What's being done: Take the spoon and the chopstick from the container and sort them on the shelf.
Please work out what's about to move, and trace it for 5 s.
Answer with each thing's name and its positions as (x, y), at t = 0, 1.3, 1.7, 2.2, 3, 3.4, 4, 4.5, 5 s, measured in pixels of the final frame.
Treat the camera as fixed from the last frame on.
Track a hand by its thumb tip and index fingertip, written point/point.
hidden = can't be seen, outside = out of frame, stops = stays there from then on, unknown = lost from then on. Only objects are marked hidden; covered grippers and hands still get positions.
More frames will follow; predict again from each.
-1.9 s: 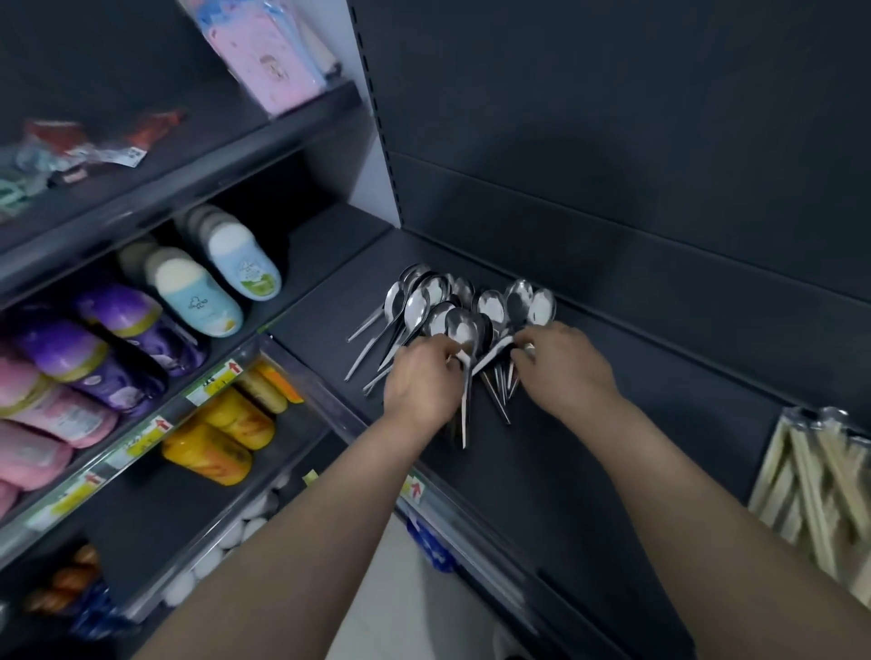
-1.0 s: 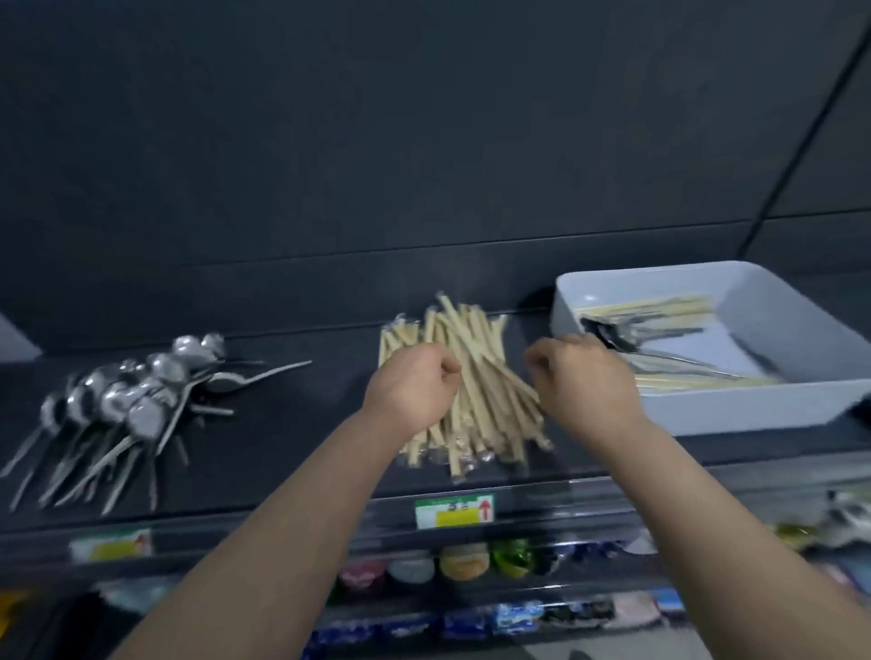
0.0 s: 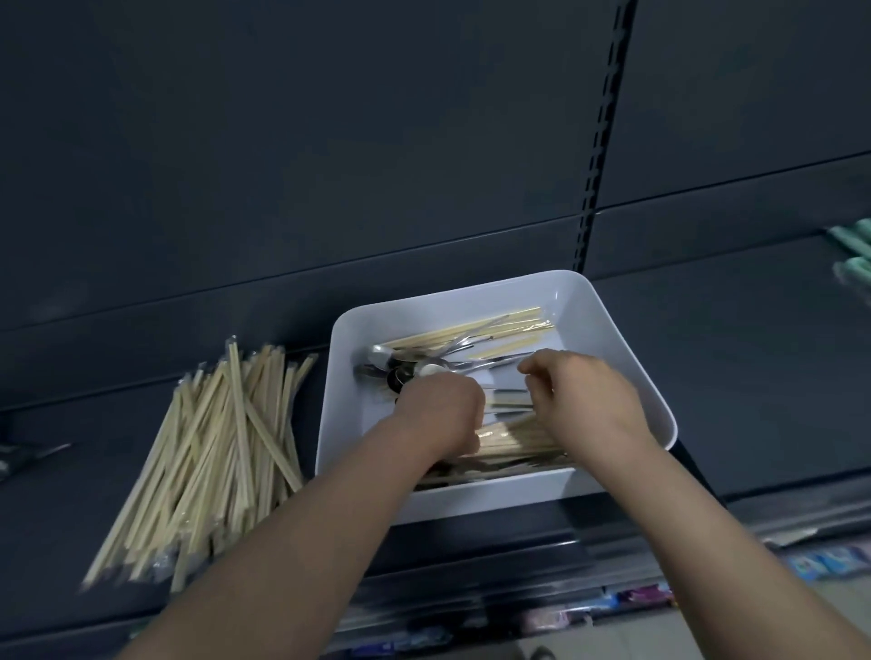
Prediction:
wrapped wooden chopsticks: (497, 435) (233, 270) (197, 436) hidden hidden hidden hidden hidden hidden
wrapped wooden chopsticks: hidden (381, 334) (242, 430) hidden hidden hidden hidden hidden hidden
wrapped wooden chopsticks: hidden hidden hidden hidden hidden (465, 338) (422, 309) (270, 312) (200, 426)
small bunch of wrapped chopsticks: hidden (405, 467) (405, 467) (405, 467) (405, 467) (405, 467) (439, 408) (255, 350) (181, 451)
left hand: (465, 428)/(471, 422) (236, 290)/(227, 285) (191, 416)/(201, 406) (392, 361)/(409, 359) (468, 416)/(466, 412) (389, 361)/(407, 350) (388, 333)/(398, 327) (269, 353)/(282, 351) (192, 420)/(199, 402)
right hand: (535, 364)/(517, 355) (361, 325)/(364, 309) (236, 408)/(257, 404) (482, 365)/(467, 358) (551, 376)/(535, 371) (539, 387)/(514, 383) (525, 387)/(510, 384) (332, 370)/(333, 326) (221, 440)/(253, 438)

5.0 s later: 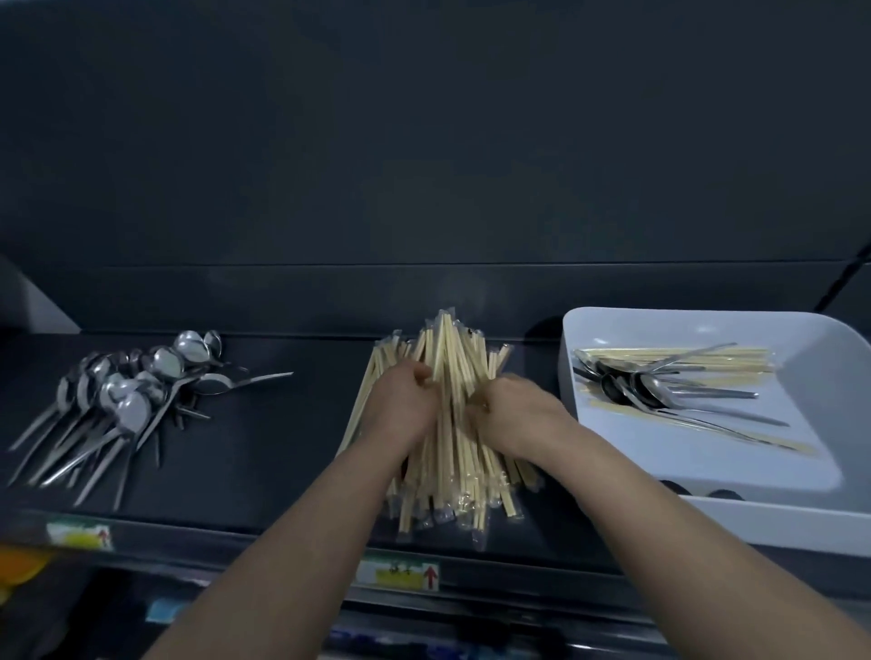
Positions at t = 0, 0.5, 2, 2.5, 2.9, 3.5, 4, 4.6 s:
bunch of metal spoons: hidden hidden (692, 401) (780, 369) (796, 358) (473, 306) (185, 349) (128, 387)
metal spoon: hidden hidden hidden (706, 415) (707, 386) (405, 330) (109, 403) (87, 405)
left hand: (430, 377)/(428, 363) (539, 338)/(562, 332) (633, 351)/(642, 353) (708, 425)/(710, 415) (713, 387)/(715, 391) (390, 348)/(403, 342) (89, 402)/(97, 396) (80, 436)/(97, 424)
right hand: (468, 402)/(481, 408) (630, 367)/(610, 353) (742, 420)/(741, 415) (831, 406)/(832, 408) (849, 394)/(845, 391) (504, 330)/(503, 332) (199, 375)/(200, 376) (111, 405)/(139, 405)

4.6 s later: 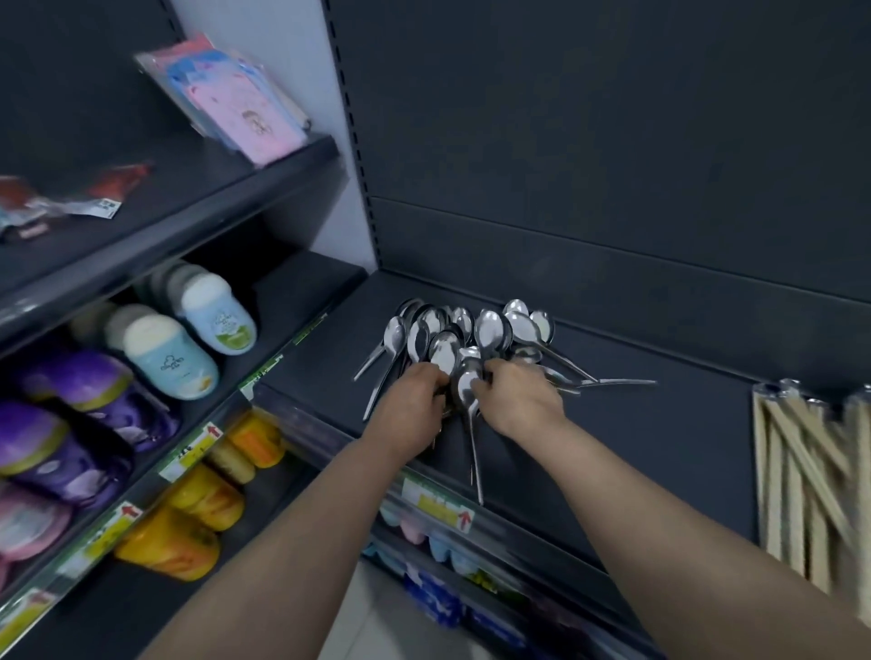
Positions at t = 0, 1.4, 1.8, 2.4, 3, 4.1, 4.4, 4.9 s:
bunch of metal soup spoons: hidden outside outside outside outside outside (787, 423) (523, 362)
metal spoon: hidden hidden hidden outside outside outside (718, 455) (444, 391)
left hand: (436, 394)/(445, 384) outside outside outside outside outside (666, 447)/(696, 453) (408, 398)/(420, 390)
right hand: (477, 373)/(485, 377) outside outside outside outside outside (826, 499)/(839, 504) (542, 409)/(549, 409)

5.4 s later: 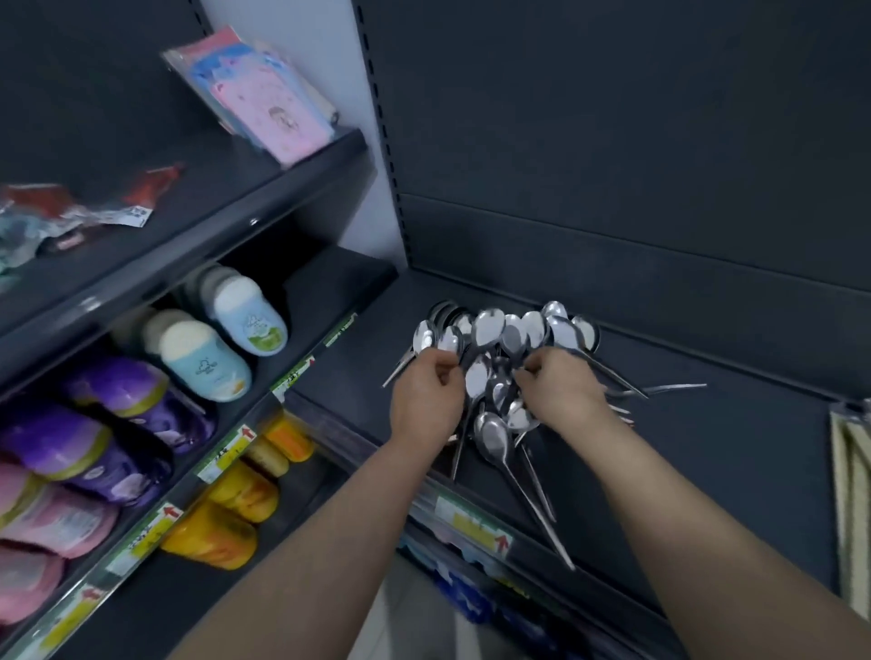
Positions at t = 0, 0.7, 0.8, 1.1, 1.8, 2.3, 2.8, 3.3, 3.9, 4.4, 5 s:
left hand: (453, 367)/(457, 359) (632, 443)/(649, 448) (706, 496)/(717, 504) outside outside outside outside outside outside outside outside
right hand: (524, 368)/(528, 368) (747, 514)/(734, 502) (870, 598)/(846, 572) outside unknown

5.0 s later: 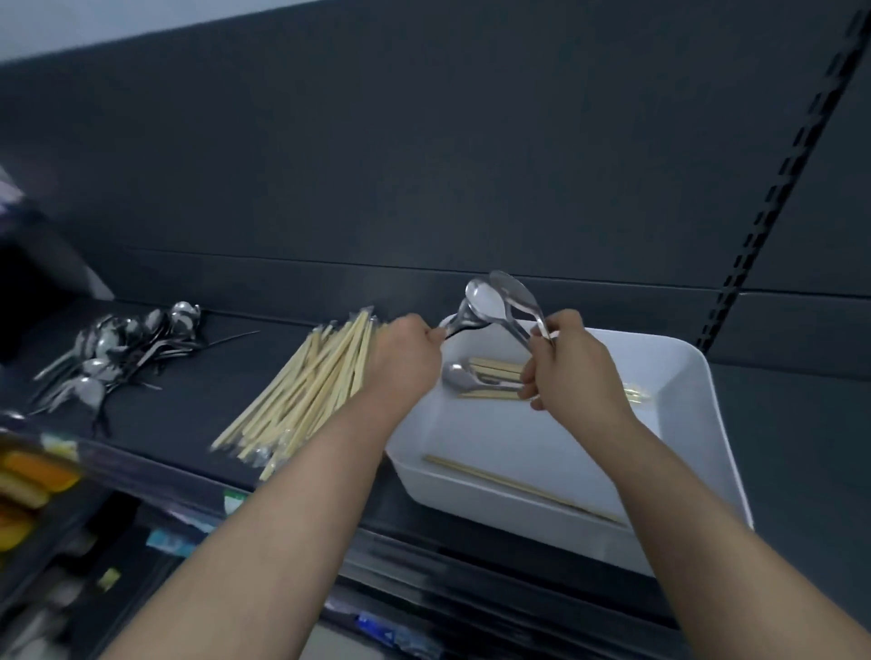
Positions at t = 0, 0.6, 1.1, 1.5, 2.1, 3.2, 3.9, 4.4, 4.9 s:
pair of metal spoons: (512, 310) (191, 359) (178, 329) (169, 324) hidden hidden hidden hidden hidden
stacked metal soup spoons: (457, 323) (106, 389) (83, 350) (86, 326) hidden hidden hidden hidden hidden
left hand: (434, 324)/(425, 348) (89, 408)/(91, 431) (70, 380)/(78, 385) (64, 353)/(76, 349) (52, 361)/(59, 360) (77, 348)/(102, 342) (335, 419)/(357, 420) (463, 428)/(476, 420) (507, 380)/(518, 375)
right hand: (534, 334)/(535, 331) (179, 377)/(176, 379) (159, 353)/(162, 339) (140, 334)/(156, 315) (64, 402)/(94, 397) (127, 363)/(134, 366) (414, 478)/(417, 451) (565, 456)/(558, 439) (576, 462)/(576, 445)

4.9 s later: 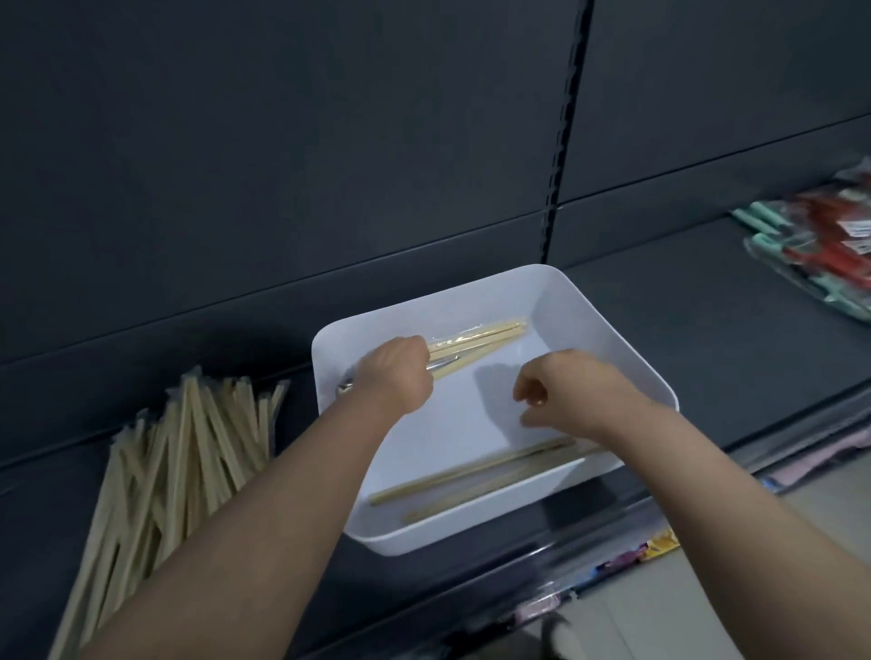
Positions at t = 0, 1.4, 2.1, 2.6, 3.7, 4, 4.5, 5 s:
small bunch of wrapped chopsticks: (483, 479) (476, 299) (447, 268) (197, 444) hidden hidden hidden hidden
wrapped wooden chopsticks: (460, 340) (439, 350) (406, 319) (176, 446) hidden hidden hidden hidden
wrapped wooden chopsticks: (497, 487) (497, 487) (497, 487) (497, 487) (494, 421) (502, 349) (504, 325) (497, 274)
wrapped wooden chopsticks: hidden hidden (447, 353) (447, 353) (447, 353) (447, 353) (472, 363) (453, 326)
left hand: (415, 370)/(420, 360) (390, 359)/(395, 352) (375, 342)/(372, 354) (126, 510)/(136, 490) (407, 368)/(423, 366) (385, 362)/(397, 349) (433, 387)/(417, 378) (412, 342)/(408, 341)
right hand: (523, 412)/(513, 396) (513, 338)/(513, 335) (472, 306)/(445, 287) (219, 471)/(216, 458) (538, 414)/(531, 405) (538, 360)/(530, 359) (532, 357)/(519, 354) (512, 314)/(501, 306)

